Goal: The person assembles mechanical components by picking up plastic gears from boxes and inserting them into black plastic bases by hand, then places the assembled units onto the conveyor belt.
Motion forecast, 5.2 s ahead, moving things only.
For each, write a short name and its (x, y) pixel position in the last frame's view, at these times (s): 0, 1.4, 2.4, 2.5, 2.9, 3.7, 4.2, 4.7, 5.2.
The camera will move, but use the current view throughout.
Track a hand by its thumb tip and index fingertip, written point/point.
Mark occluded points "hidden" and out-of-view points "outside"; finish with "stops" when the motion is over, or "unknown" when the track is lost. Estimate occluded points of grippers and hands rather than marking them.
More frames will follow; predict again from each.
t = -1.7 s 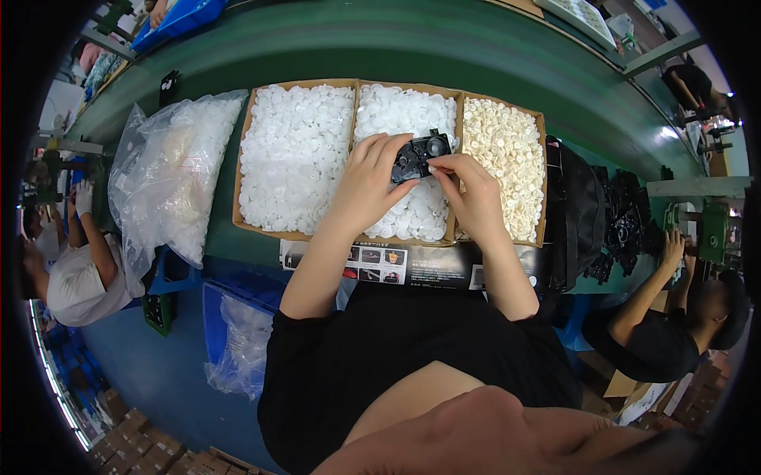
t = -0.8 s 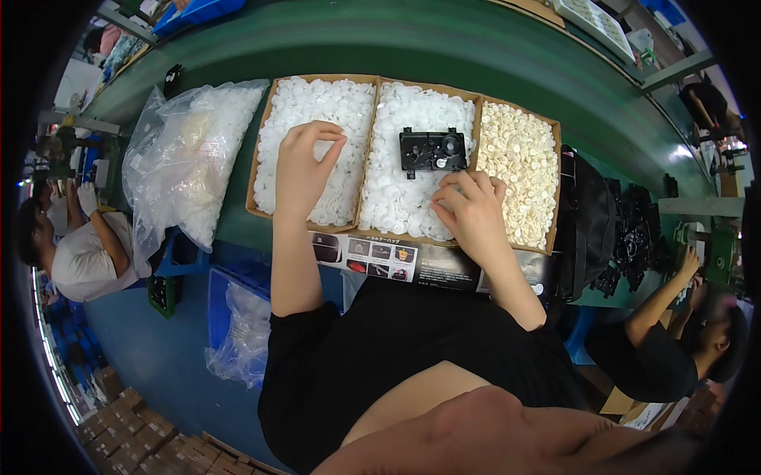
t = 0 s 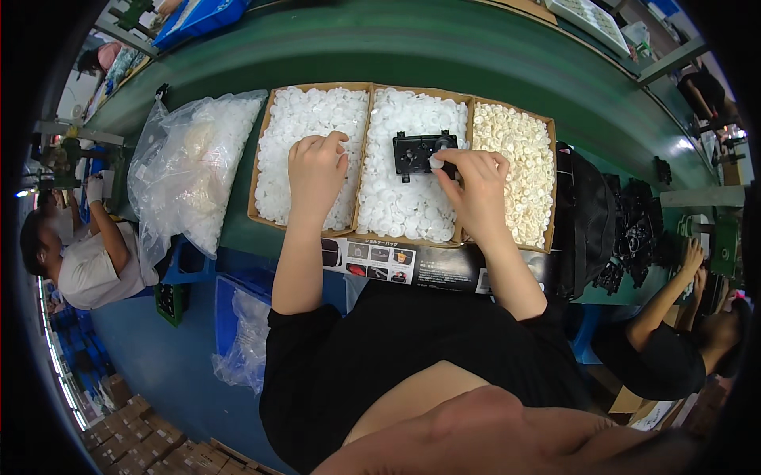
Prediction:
black plastic base: (426, 154) (426, 154) (426, 154) (426, 154) (426, 154) (425, 157) (430, 159) (474, 139) (431, 63)
white plastic gear: (436, 162) (430, 164) (452, 177) (459, 180) (450, 175) (431, 165) (430, 164) (424, 139) hidden
left hand: (344, 158)/(348, 142) (360, 159)/(348, 137) (438, 193)/(437, 164) (446, 196)/(448, 169) (442, 193)/(446, 178) (420, 177)/(410, 141) (419, 182)/(417, 148) (414, 159)/(417, 130) (412, 71)/(408, 50)
right hand: (442, 173)/(442, 160) (436, 181)/(436, 160) (463, 167)/(451, 151) (466, 167)/(449, 152) (450, 186)/(440, 165) (442, 163)/(438, 148) (466, 173)/(464, 157) (557, 206)/(561, 192) (543, 242)/(553, 226)

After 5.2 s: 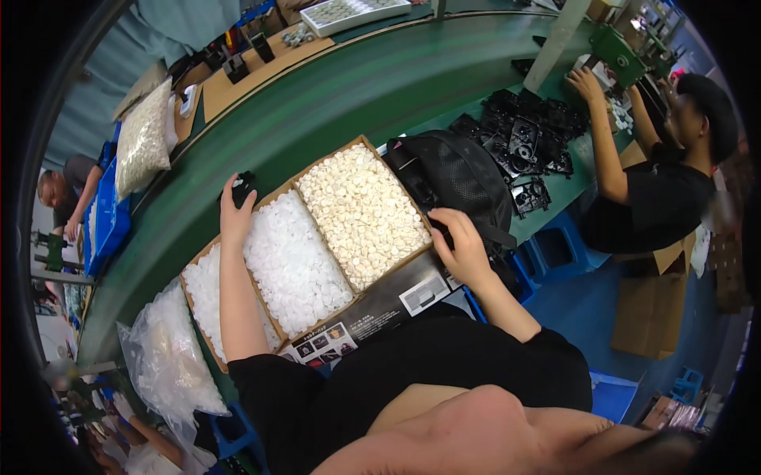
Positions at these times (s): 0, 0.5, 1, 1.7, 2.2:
black plastic base: (243, 189) (210, 218) stops
left hand: (253, 191)/(241, 176) (313, 255)/(304, 223) (300, 306)/(284, 286) stops
right hand: (435, 233)/(433, 214) (434, 223)/(429, 198) (428, 210)/(436, 176) (428, 214)/(435, 183) (428, 215)/(437, 184)

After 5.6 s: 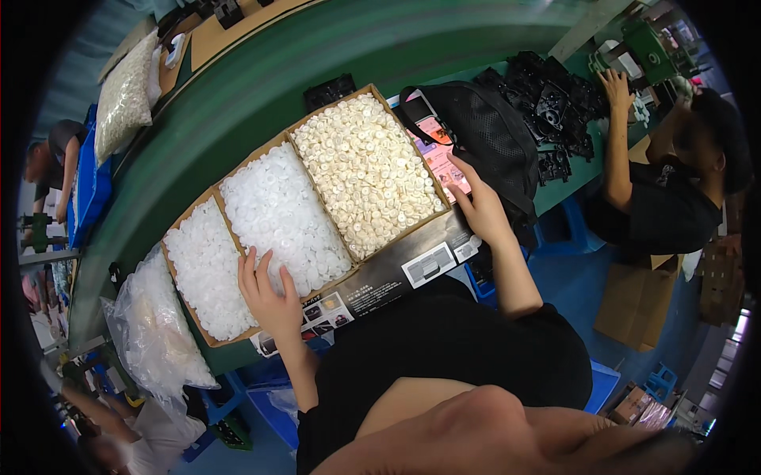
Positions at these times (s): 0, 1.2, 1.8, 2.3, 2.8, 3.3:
black plastic base: (329, 93) (329, 93) (232, 136) (262, 186) (278, 241) (294, 227)

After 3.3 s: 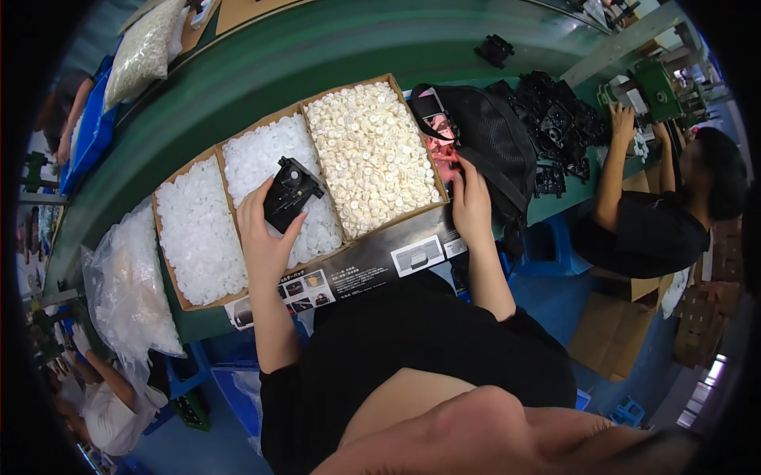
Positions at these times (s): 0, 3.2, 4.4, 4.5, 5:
right hand: (461, 180)/(459, 161) (473, 188)/(465, 178) (450, 172)/(446, 164) (449, 173)/(444, 167) (439, 159)/(435, 146)

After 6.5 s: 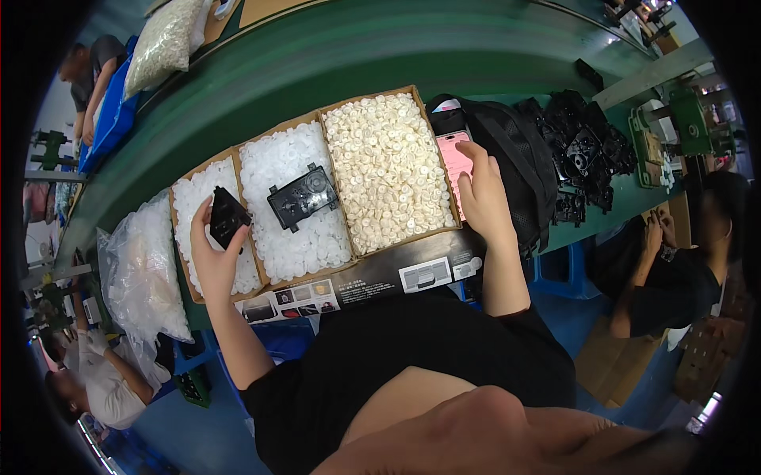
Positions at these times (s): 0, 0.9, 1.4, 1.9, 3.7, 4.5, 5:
black plastic base: (227, 217) (245, 225) (247, 224) (247, 224) hidden (233, 218) (220, 226)
left hand: (246, 229)/(215, 199) (261, 233)/(234, 207) stops
right hand: (465, 178)/(465, 146) (466, 179)/(463, 148) (465, 179)/(461, 149) (464, 178)/(461, 148) (471, 178)/(462, 136) (484, 214)/(479, 215) (501, 199)/(494, 193)

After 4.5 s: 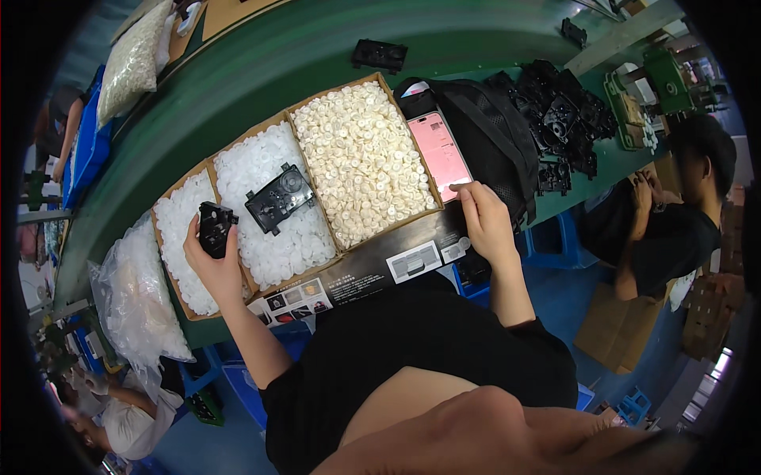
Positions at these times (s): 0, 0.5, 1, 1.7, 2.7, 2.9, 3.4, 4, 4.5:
black plastic base: (279, 198) (279, 198) (279, 198) (279, 198) (302, 238) (301, 236) (469, 122) hidden hidden
black plastic base: (215, 229) (205, 239) (211, 244) stops
black plastic base: (379, 56) (379, 56) (379, 56) (256, 85) (276, 188) (276, 188) (276, 188) (289, 199) (292, 207)
cream plastic gear: hidden hidden hidden hidden (312, 240) (321, 231) hidden hidden (310, 203)
left hand: (235, 229)/(201, 215) (222, 240)/(190, 227) (249, 133)/(240, 94) (270, 100)/(246, 73) (315, 255)/(287, 220) (317, 257)/(286, 222) (303, 232)/(269, 195) (301, 215)/(274, 181) (309, 221)/(277, 191)
right hand: (467, 193)/(462, 194) (482, 175)/(474, 170) (395, 172)/(396, 161) (319, 234)/(313, 223) (321, 245)/(310, 234) (325, 240)/(317, 229) (497, 134)/(503, 126) (593, 115)/(598, 120) (323, 211)/(307, 195)

